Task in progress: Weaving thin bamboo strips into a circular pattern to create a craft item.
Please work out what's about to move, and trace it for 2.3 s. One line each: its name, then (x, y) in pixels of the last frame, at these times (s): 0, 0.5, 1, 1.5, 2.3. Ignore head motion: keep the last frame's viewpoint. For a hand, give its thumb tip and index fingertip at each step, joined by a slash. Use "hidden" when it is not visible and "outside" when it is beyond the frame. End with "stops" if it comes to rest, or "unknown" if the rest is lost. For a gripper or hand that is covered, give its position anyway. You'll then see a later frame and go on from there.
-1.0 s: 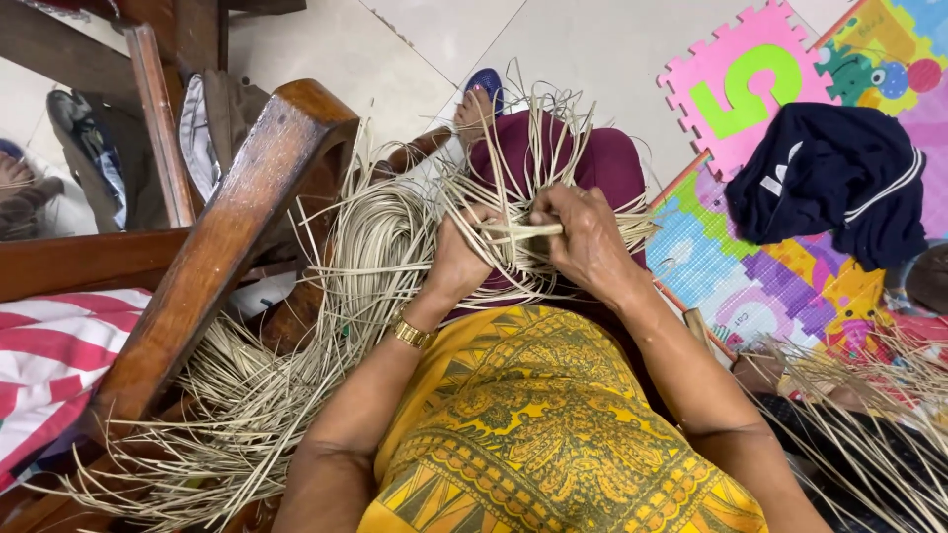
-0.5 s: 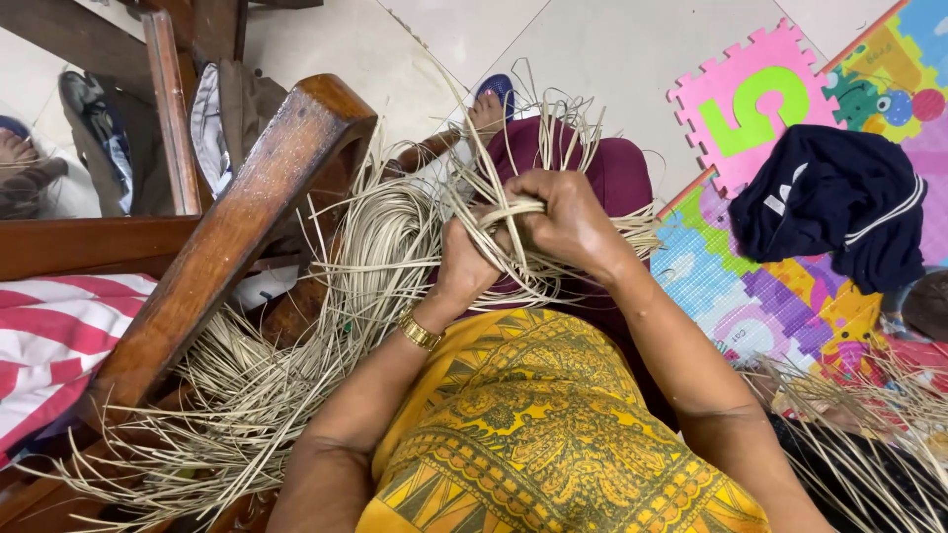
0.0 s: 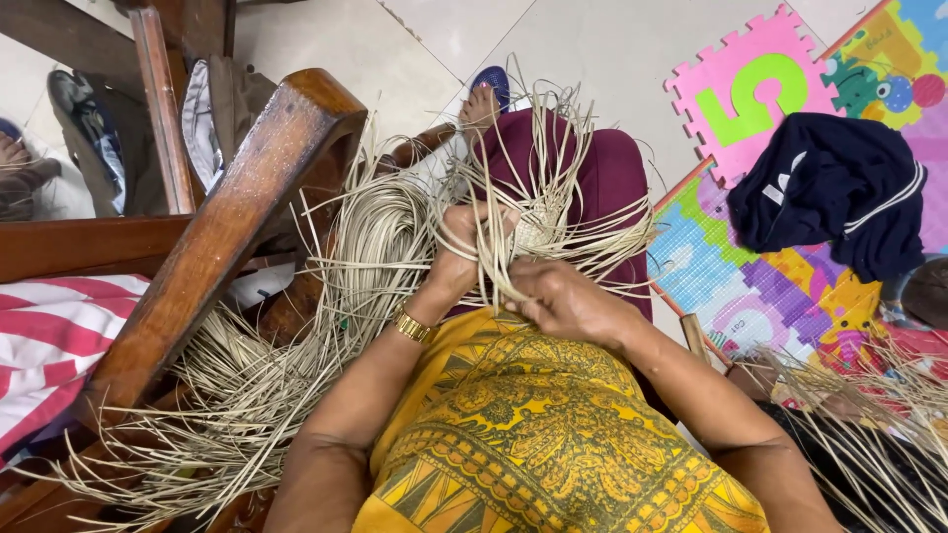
right hand: (521, 291)/(513, 296) (534, 242)/(535, 229) (523, 210)/(508, 205) (511, 293)/(503, 300) (545, 248)/(543, 233)

